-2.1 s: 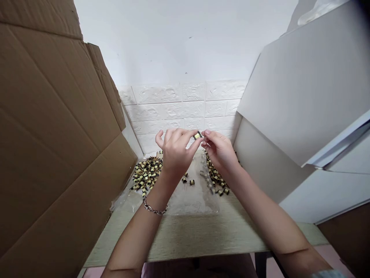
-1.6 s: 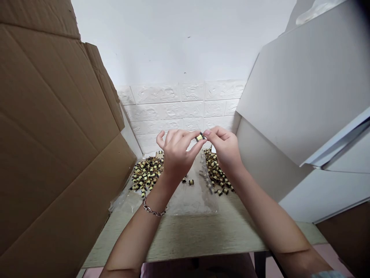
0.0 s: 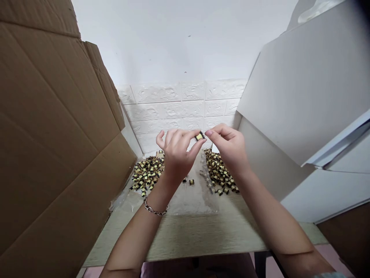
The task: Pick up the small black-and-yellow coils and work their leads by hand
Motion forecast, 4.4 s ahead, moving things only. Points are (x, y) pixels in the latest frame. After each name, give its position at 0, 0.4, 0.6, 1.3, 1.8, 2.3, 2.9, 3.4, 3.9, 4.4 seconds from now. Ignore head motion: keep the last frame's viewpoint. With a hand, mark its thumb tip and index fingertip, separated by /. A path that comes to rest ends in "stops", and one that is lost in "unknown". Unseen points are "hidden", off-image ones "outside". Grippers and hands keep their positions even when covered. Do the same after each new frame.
left hand: (204, 140)/(199, 135) (205, 141)/(201, 136) (204, 141)/(201, 136) (197, 144)/(196, 141) (199, 139)/(196, 138) (197, 136)/(202, 139) (197, 138)/(203, 142) (199, 141)/(200, 142) (197, 142)/(197, 136) (197, 143)/(197, 137)
right hand: (208, 131)/(208, 138) (209, 132)/(210, 140) (209, 133)/(210, 140) (201, 142)/(197, 144) (208, 144)/(206, 145) (203, 138)/(201, 139) (203, 140)/(200, 140) (203, 141)/(202, 141) (206, 135)/(200, 147) (199, 142)/(194, 151)

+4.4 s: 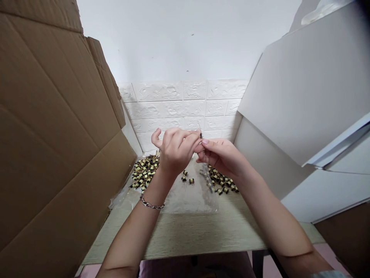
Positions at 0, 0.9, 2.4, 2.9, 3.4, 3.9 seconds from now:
small black-and-yellow coil: (201, 137) (198, 135) (204, 143) (209, 148) (208, 147) (199, 140)
left hand: (199, 142)/(199, 136) (201, 141)/(199, 134) (203, 140)/(207, 145) (208, 146)/(209, 154) (207, 144)/(211, 151) (198, 137)/(202, 141)
right hand: (202, 141)/(196, 150) (208, 141)/(210, 150) (211, 143)/(221, 152) (217, 146)/(227, 152) (217, 149)/(228, 155) (207, 142)/(203, 140)

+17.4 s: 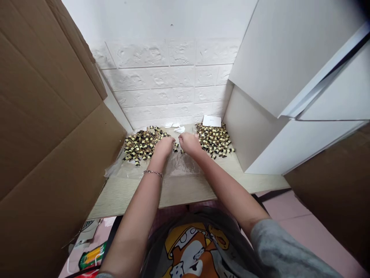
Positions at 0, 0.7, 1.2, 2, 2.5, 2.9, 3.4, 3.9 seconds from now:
small black-and-yellow coil: (176, 144) (178, 141) (179, 127) (182, 131) (181, 129) (182, 117) (175, 140) (169, 150)
left hand: (174, 143)/(175, 143) (174, 139)/(175, 141) (175, 130)/(176, 131) (177, 134)/(178, 136) (176, 133)/(178, 134) (174, 121)/(175, 121) (180, 154)/(175, 136) (177, 164)/(182, 147)
right hand: (182, 137)/(181, 139) (187, 135)/(187, 131) (189, 127)/(187, 125) (188, 131)/(185, 132) (188, 129)/(184, 130) (194, 116)/(189, 119) (191, 147)/(186, 154) (184, 155)/(181, 167)

